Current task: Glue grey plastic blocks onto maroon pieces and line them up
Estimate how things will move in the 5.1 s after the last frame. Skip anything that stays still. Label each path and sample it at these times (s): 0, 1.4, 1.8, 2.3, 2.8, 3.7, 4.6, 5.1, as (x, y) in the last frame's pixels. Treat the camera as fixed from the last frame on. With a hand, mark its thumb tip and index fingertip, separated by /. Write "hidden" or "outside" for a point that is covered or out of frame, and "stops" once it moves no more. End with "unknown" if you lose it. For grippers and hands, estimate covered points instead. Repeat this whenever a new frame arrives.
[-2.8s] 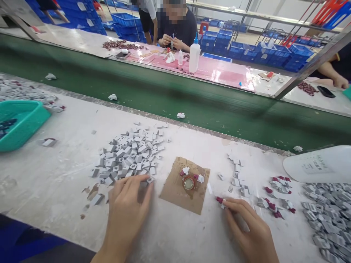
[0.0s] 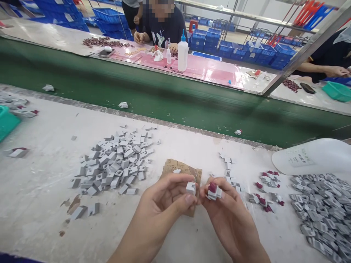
maroon and grey piece: (214, 191) (203, 121) (195, 116) (120, 94) stops
grey plastic block: (191, 188) (201, 121) (193, 118) (116, 96) stops
maroon and grey piece: (238, 132) (216, 124) (214, 159) (210, 197) (211, 201) (199, 199) (177, 189) (184, 185)
grey plastic block: hidden hidden hidden hidden (151, 167) (156, 192) (157, 190) (167, 184)
left hand: (193, 193)/(192, 181) (203, 121)/(200, 120) (194, 120)/(191, 116) (142, 175)/(141, 166) (151, 163)/(154, 161) (162, 191)/(163, 186) (166, 193)/(169, 186) (178, 184)/(180, 179)
right hand: (217, 191)/(210, 191) (210, 122)/(212, 118) (210, 165)/(207, 166) (221, 210)/(204, 204) (211, 205)/(208, 195) (205, 198)/(198, 196) (192, 194)/(183, 194) (195, 185)/(194, 178)

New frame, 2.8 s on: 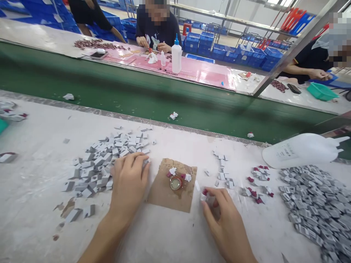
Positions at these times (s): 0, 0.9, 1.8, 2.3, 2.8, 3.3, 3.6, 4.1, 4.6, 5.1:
maroon and grey piece: (205, 195) (193, 192) (172, 184) (178, 178) (180, 178) (183, 151) (184, 115) (183, 111) stops
grey plastic block: (146, 161) (151, 186) (152, 185) (162, 178) (175, 178) (178, 151) (181, 115) (180, 111) stops
maroon and grey piece: (251, 135) (251, 135) (251, 135) (251, 135) (251, 135) (251, 135) (194, 123) (206, 184) (209, 193) (196, 182)
left hand: (147, 162)/(150, 161) (159, 189)/(159, 184) (162, 190)/(165, 185) (173, 181)/(176, 176) (182, 182)/(186, 179) (185, 156)/(187, 156) (185, 117)/(182, 116) (169, 125)/(168, 121) (145, 134)/(147, 135) (162, 156)/(161, 157)
right hand: (206, 201)/(203, 191) (200, 194)/(194, 192) (188, 190)/(179, 190) (190, 180)/(189, 174) (190, 184)/(188, 180) (192, 154)/(187, 150) (188, 118)/(190, 116) (207, 182)/(202, 182) (212, 196)/(207, 193) (199, 183)/(193, 178)

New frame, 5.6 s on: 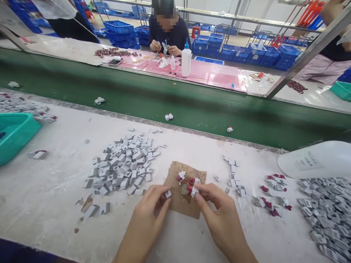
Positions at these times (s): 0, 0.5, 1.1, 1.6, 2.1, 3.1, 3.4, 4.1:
maroon and grey piece: (192, 190) (191, 192) (201, 188) (212, 187) (205, 167) (191, 113) stops
grey plastic block: (168, 194) (166, 193) (182, 194) (205, 186) (200, 167) (188, 114) stops
maroon and grey piece: (230, 129) (230, 129) (230, 129) (230, 129) (230, 129) hidden hidden (228, 178)
grey plastic block: hidden hidden hidden hidden hidden hidden (163, 129) (205, 173)
left hand: (168, 196)/(172, 192) (170, 193)/(169, 194) (185, 195)/(185, 185) (200, 187)/(199, 180) (197, 168)/(198, 165) (163, 127)/(160, 125) (167, 127)/(163, 127) (216, 178)/(203, 175)
right hand: (195, 192)/(190, 188) (198, 196)/(190, 191) (203, 190)/(198, 183) (209, 189)/(203, 181) (198, 166)/(192, 164) unknown

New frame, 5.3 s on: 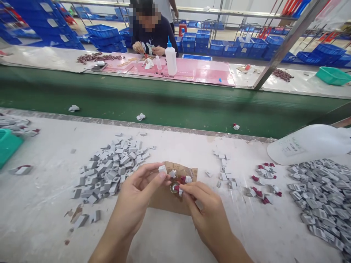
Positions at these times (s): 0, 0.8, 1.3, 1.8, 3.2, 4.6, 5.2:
maroon and grey piece: (179, 190) (178, 179) (177, 183) (182, 142) (69, 103) stops
grey plastic block: (162, 170) (168, 180) (172, 182) (180, 143) (66, 105) stops
maroon and grey piece: (236, 126) (236, 126) (236, 126) (236, 126) (203, 197) (174, 192) (180, 190)
grey plastic block: hidden hidden hidden hidden (149, 162) (158, 197) (168, 190)
left hand: (168, 170)/(162, 166) (183, 180)/(185, 175) (185, 183)/(187, 178) (185, 143)/(186, 143) (148, 166)/(149, 164) (159, 199)/(162, 194) (167, 190)/(170, 184)
right hand: (187, 193)/(175, 190) (192, 179)/(189, 174) (191, 184)/(186, 179) (201, 141)/(196, 138) (210, 204)/(204, 201) (185, 194)/(177, 194) (188, 191)/(183, 186)

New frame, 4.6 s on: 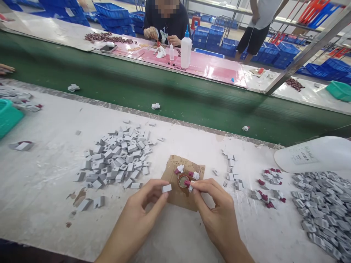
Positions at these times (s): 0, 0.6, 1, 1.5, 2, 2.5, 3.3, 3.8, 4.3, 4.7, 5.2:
maroon and grey piece: (189, 185) (224, 183) hidden (227, 175) (197, 180) (208, 172) (206, 158) (190, 112) (113, 88) stops
grey plastic block: (166, 188) (191, 182) (207, 178) (188, 170) (175, 172) (194, 175) (197, 159) (186, 112) (109, 89) stops
maroon and grey piece: (246, 129) (246, 129) (246, 129) (246, 129) (246, 129) (246, 129) (246, 129) (201, 115) (211, 148) (223, 192) (203, 187)
grey plastic block: hidden hidden hidden hidden hidden hidden hidden hidden hidden (178, 141) (174, 179)
left hand: (168, 191)/(169, 186) (181, 183)/(181, 177) (191, 179)/(190, 174) (179, 176)/(175, 170) (173, 177)/(170, 173) (191, 181)/(192, 175) (189, 164)/(192, 163) (188, 116)/(184, 114) (162, 120)/(157, 119) (173, 145)/(171, 145) (172, 183)/(171, 179)
right hand: (196, 188)/(188, 187) (203, 186)/(197, 181) (209, 182)/(203, 176) (206, 183)/(200, 177) (195, 188)/(184, 185) (203, 180)/(198, 175) (195, 164)/(188, 160) (196, 118)/(196, 117) unknown

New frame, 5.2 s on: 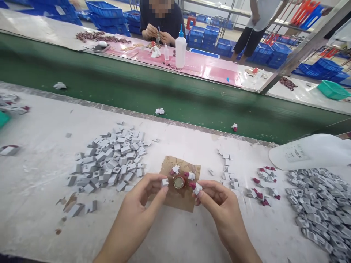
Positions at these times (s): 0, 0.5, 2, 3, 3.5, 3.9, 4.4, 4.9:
maroon and grey piece: (196, 188) (180, 186) (184, 156) (180, 106) stops
grey plastic block: (165, 182) (160, 184) (179, 155) (177, 107) stops
maroon and grey piece: (235, 127) (235, 127) (235, 127) (211, 194) (212, 196) (210, 200) (181, 184) (184, 180)
grey plastic block: hidden hidden hidden (154, 139) (159, 150) (159, 157) (160, 160) (162, 159)
left hand: (166, 185)/(166, 181) (166, 184)/(168, 181) (180, 159)/(182, 161) (150, 142)/(156, 140) (158, 151)/(160, 152) (158, 159)/(161, 156) (155, 161)/(162, 162) (163, 162)/(165, 161)
right hand: (198, 189)/(194, 186) (189, 189)/(180, 185) (200, 156)/(197, 140) (211, 198)/(208, 194) (216, 203)/(208, 198) (216, 204)/(211, 211) (189, 189)/(178, 188) (191, 183)/(187, 180)

